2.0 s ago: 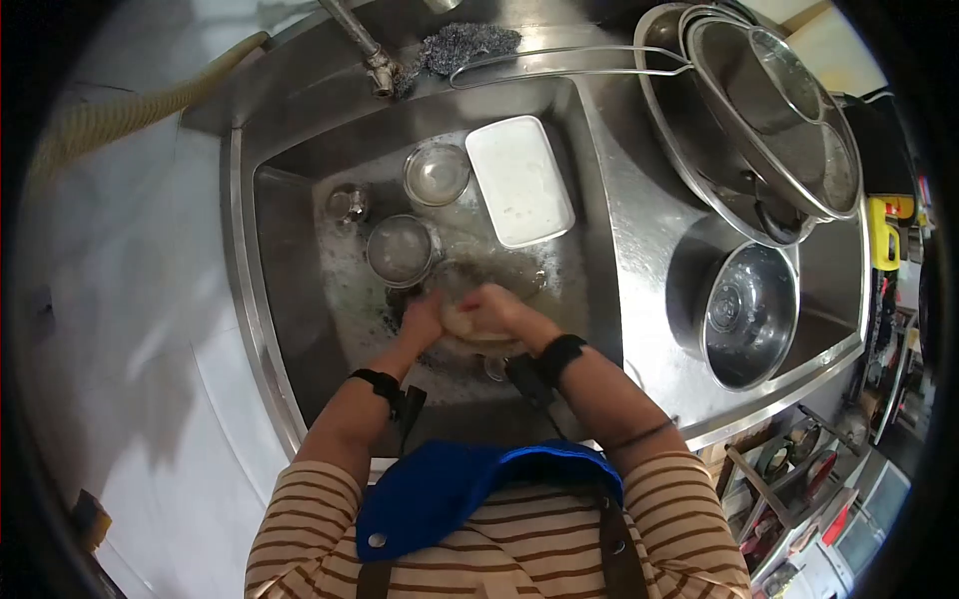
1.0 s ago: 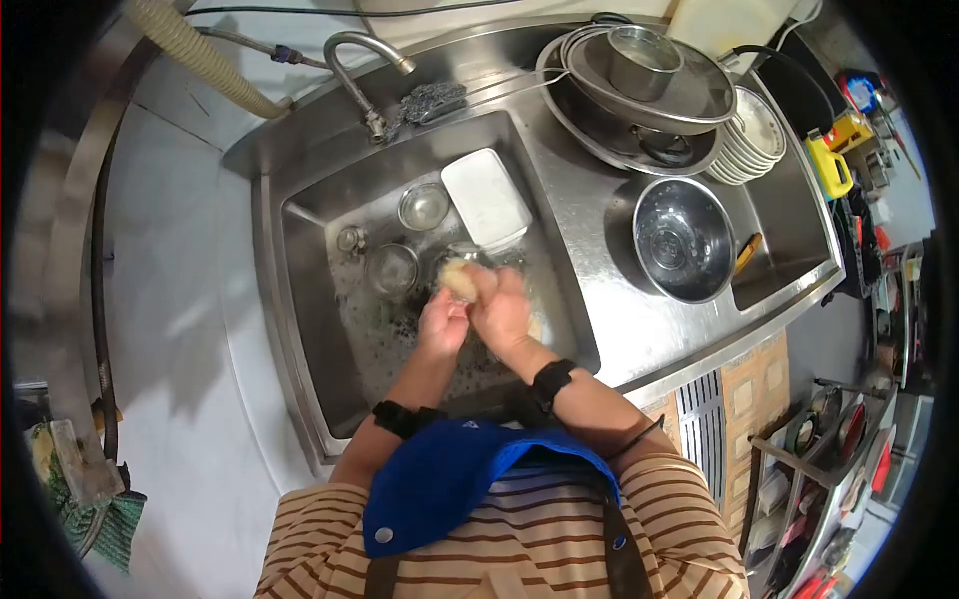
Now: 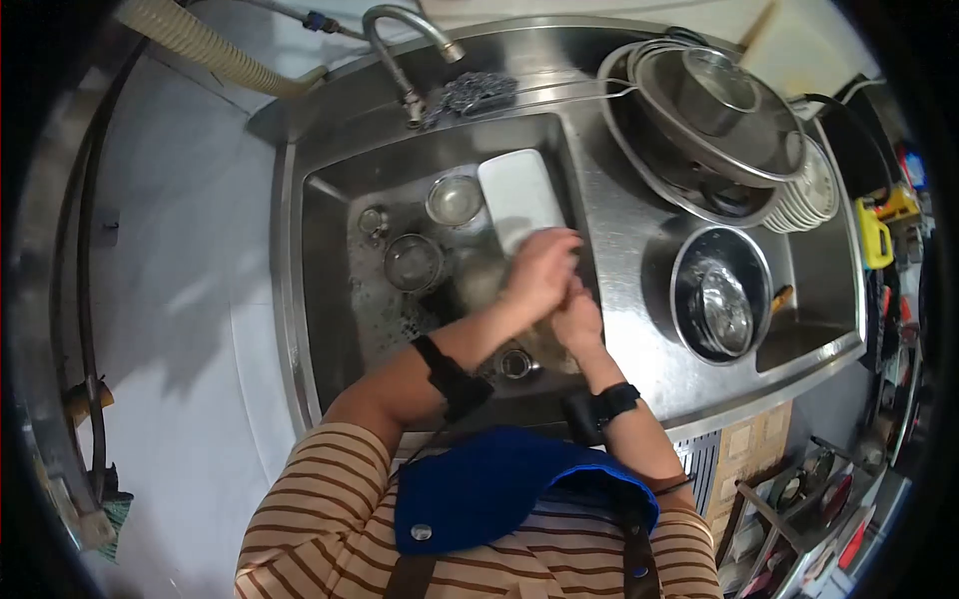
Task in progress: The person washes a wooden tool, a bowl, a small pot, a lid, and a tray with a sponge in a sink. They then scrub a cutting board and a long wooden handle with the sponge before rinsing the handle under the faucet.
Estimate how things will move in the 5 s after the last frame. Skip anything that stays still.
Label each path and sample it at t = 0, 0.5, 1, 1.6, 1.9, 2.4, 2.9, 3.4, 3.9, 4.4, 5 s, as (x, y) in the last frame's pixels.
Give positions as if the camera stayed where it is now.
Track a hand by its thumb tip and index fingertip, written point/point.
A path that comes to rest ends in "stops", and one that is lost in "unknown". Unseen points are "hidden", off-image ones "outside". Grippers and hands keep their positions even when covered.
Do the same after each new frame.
beige loofah sponge: (551, 341) (514, 274) (499, 301) (566, 311) (500, 286) (525, 292) (535, 279) (544, 268) (521, 253) (555, 339) (556, 319)
small steel bowl: (414, 262) (429, 253) (507, 281) (500, 291) (479, 312) (483, 281) (651, 267) (726, 310) stops
small steel bowl: (454, 199) (454, 199) (454, 199) (454, 199) (454, 199) (454, 199) (454, 199) (454, 199) (457, 214) (479, 312) (477, 304)
left hand: (566, 266)/(570, 247) (427, 257)/(425, 255) (491, 314)/(490, 277) (494, 313)/(480, 275) (486, 309)/(485, 313) (452, 288)/(460, 285) (621, 325)/(626, 322) (498, 219)/(497, 204) (467, 252)/(467, 249) (474, 342)/(476, 324) (477, 326)/(475, 278)
right hand: (557, 300)/(562, 272) (529, 291)/(528, 257) (498, 310)/(504, 302) (511, 316)/(514, 311) (508, 307)/(501, 283) (520, 315)/(522, 282) (549, 297)/(555, 296) (554, 287)/(551, 254) (534, 270)/(527, 239) (481, 321)/(480, 317) (509, 298)/(512, 294)

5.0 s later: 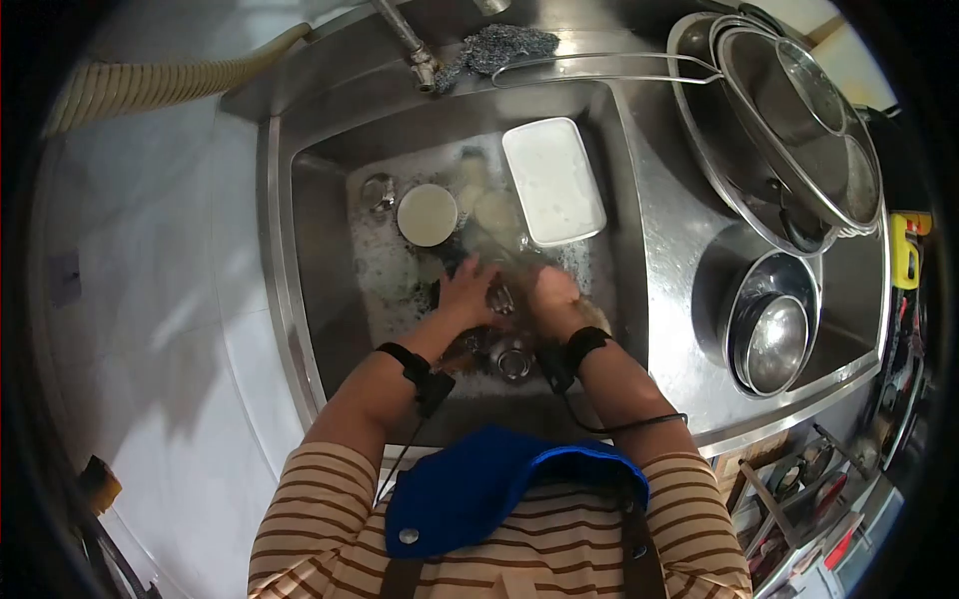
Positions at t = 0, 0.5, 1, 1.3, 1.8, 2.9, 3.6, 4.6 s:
beige loofah sponge: (587, 314) (514, 299) (527, 312) (553, 287) (564, 313) (536, 318) (544, 351) (568, 298)
small steel bowl: (502, 297) (500, 310) (512, 273) (517, 299) (782, 369) (783, 351) stops
small steel bowl: (512, 359) (512, 359) (512, 359) (512, 359) hidden (530, 357) (531, 339) (536, 307)
left hand: (503, 324)/(500, 268) (494, 307)/(502, 304) (480, 278)/(494, 279) (492, 297)/(501, 294) (739, 420)/(751, 417) (518, 377)/(524, 354) (534, 313)/(542, 305) (533, 292)/(540, 284)
right hand: (537, 288)/(540, 283) (541, 320)/(527, 288) (540, 339)/(537, 307) (574, 314)/(571, 281) (565, 337)/(573, 311) (555, 319)/(543, 294) (538, 322)/(541, 309) (569, 323)/(573, 288)

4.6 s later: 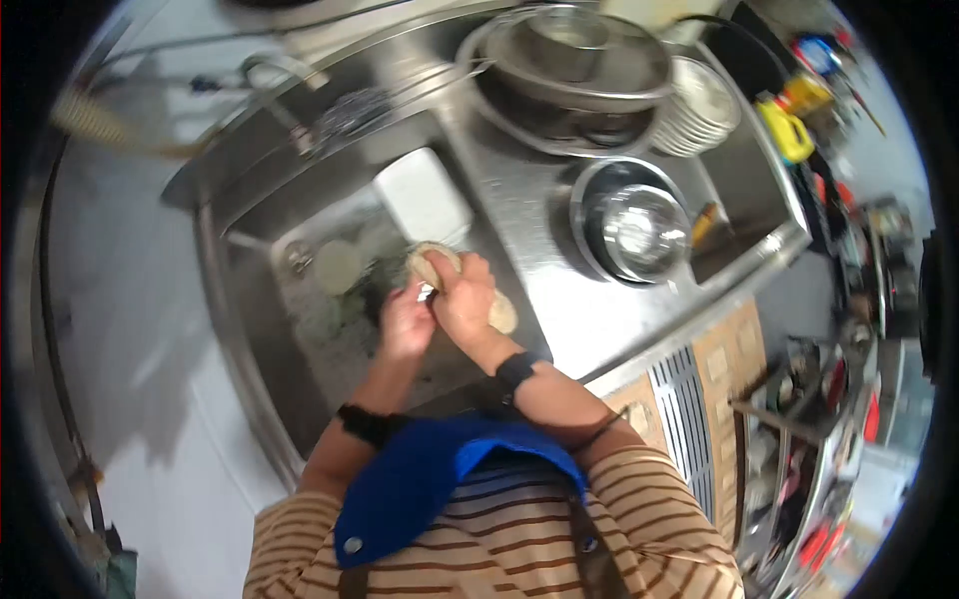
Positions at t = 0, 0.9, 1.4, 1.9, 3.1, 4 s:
beige loofah sponge: (433, 265) (431, 271) (421, 277) (416, 290) (490, 305) (450, 240)
small steel bowl: (423, 291) (654, 231) stops
small steel bowl: (298, 258) (298, 258) (296, 249) (371, 277) (425, 294) (426, 270)
left hand: (414, 277)/(419, 271) (406, 248)/(402, 232) (307, 245)/(284, 241) (362, 273)/(352, 272) (436, 326)/(406, 270) (392, 282)/(401, 274)
right hand: (444, 286)/(432, 255) (443, 283)/(438, 262) (437, 284)/(422, 264) (428, 295)/(415, 276) (426, 308)/(439, 303) (448, 254)/(444, 229)

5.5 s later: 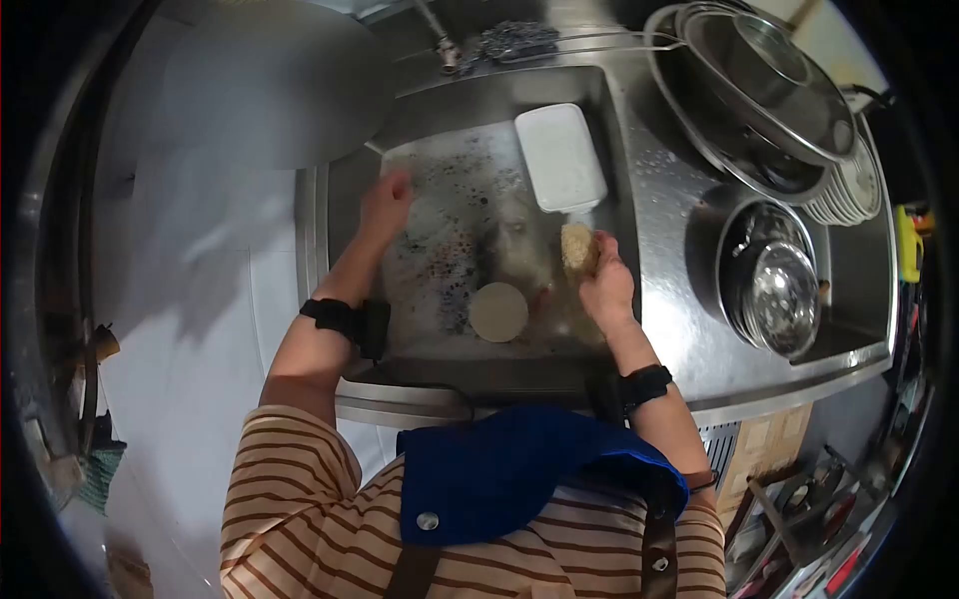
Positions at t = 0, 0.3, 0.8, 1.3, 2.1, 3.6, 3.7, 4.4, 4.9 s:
beige loofah sponge: (577, 250) (543, 243) (558, 231) (556, 233) (575, 297) (531, 237) (523, 237) (615, 315) (579, 271)
white bowl: (498, 311) (498, 311) (498, 311) (501, 311) (518, 303) (512, 216) (519, 221) (765, 238) (781, 311)
light green bowl: (430, 232) (426, 233) (439, 210) (473, 184) stops
left hand: (416, 194)/(414, 185) (421, 250)/(421, 235) (438, 216)/(433, 223) (487, 337)/(487, 329) (521, 308)/(537, 280) (502, 219)/(515, 210) (508, 229)/(521, 219) (705, 304)/(714, 285) (729, 289)/(753, 268)
right hand: (583, 271)/(598, 233) (554, 266)/(552, 228) (572, 244)/(569, 220) (566, 253)/(567, 226) (523, 288)/(522, 290) (536, 258)/(540, 232) (535, 252)/(531, 225) (568, 270)/(564, 256) (588, 265)/(596, 238)

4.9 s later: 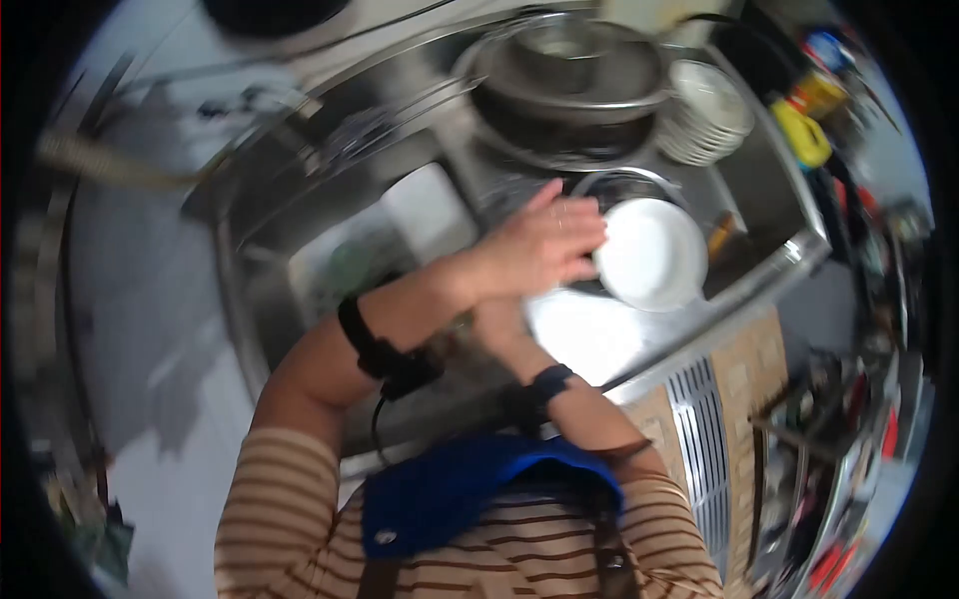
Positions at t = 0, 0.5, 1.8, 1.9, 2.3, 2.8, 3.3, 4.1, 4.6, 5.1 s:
beige loofah sponge: (475, 312) (445, 294) (452, 326) (455, 336) (447, 361) (448, 329) (455, 334) (408, 273) (453, 260) (454, 248)
light green bowl: (354, 265) (354, 265) (431, 316) (440, 328) (423, 296) (419, 280) (429, 271) (376, 313) (367, 269) (365, 274)
left hand: (573, 270)/(588, 242) (340, 282)/(334, 276) (424, 344)/(428, 328) (435, 342)/(439, 320) (429, 291)/(431, 293) (419, 308)/(392, 268) (433, 313)/(402, 257) (388, 309)/(385, 287) (336, 262)/(355, 252) (335, 279)/(344, 262)
right hand: (471, 302)/(471, 276) (443, 308)/(434, 271) (442, 320)/(442, 311) (447, 324)/(453, 320) (430, 298)/(425, 297) (443, 271)/(442, 265) (418, 277)/(424, 258) (408, 295)/(398, 270) (435, 286)/(429, 263) (444, 279)/(434, 256)

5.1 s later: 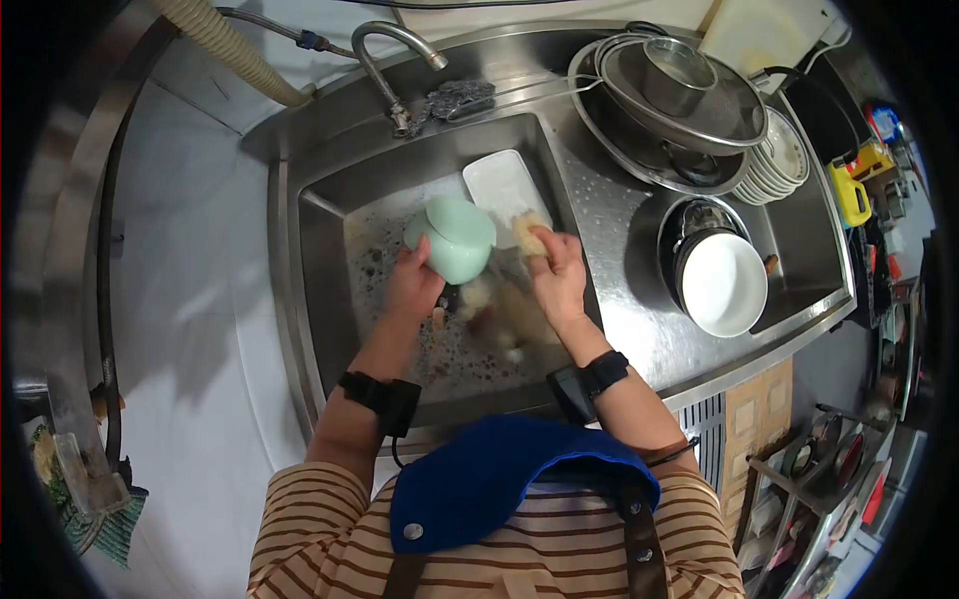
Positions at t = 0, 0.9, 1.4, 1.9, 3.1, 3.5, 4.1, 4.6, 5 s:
beige loofah sponge: (530, 235) (519, 282) (545, 341) stops
white bowl: (724, 283) (724, 283) (724, 283) (724, 283) (757, 230) hidden hidden hidden hidden
light green bowl: (456, 240) (472, 220) (733, 277) (743, 287) (748, 222) (705, 208) (714, 195) stops
large steel mixing bowl: (700, 244) (700, 244) (711, 253) (722, 262) (749, 220) (700, 191) (712, 188) stops
left hand: (423, 239)/(432, 223) (476, 258)/(478, 251) (701, 331)/(702, 321) (732, 335)/(723, 270) (758, 219)/(740, 216) (716, 212)/(683, 213) (766, 215)/(743, 204) (660, 311)/(650, 290) (622, 317)/(616, 304)
right hand: (535, 261)/(530, 236) (526, 313)/(524, 277) (817, 309)/(826, 286) (736, 290)/(730, 283) (753, 245)/(751, 246) (712, 221)/(700, 221) (722, 216)/(711, 214) (795, 130)/(791, 120) (698, 108)/(691, 95)

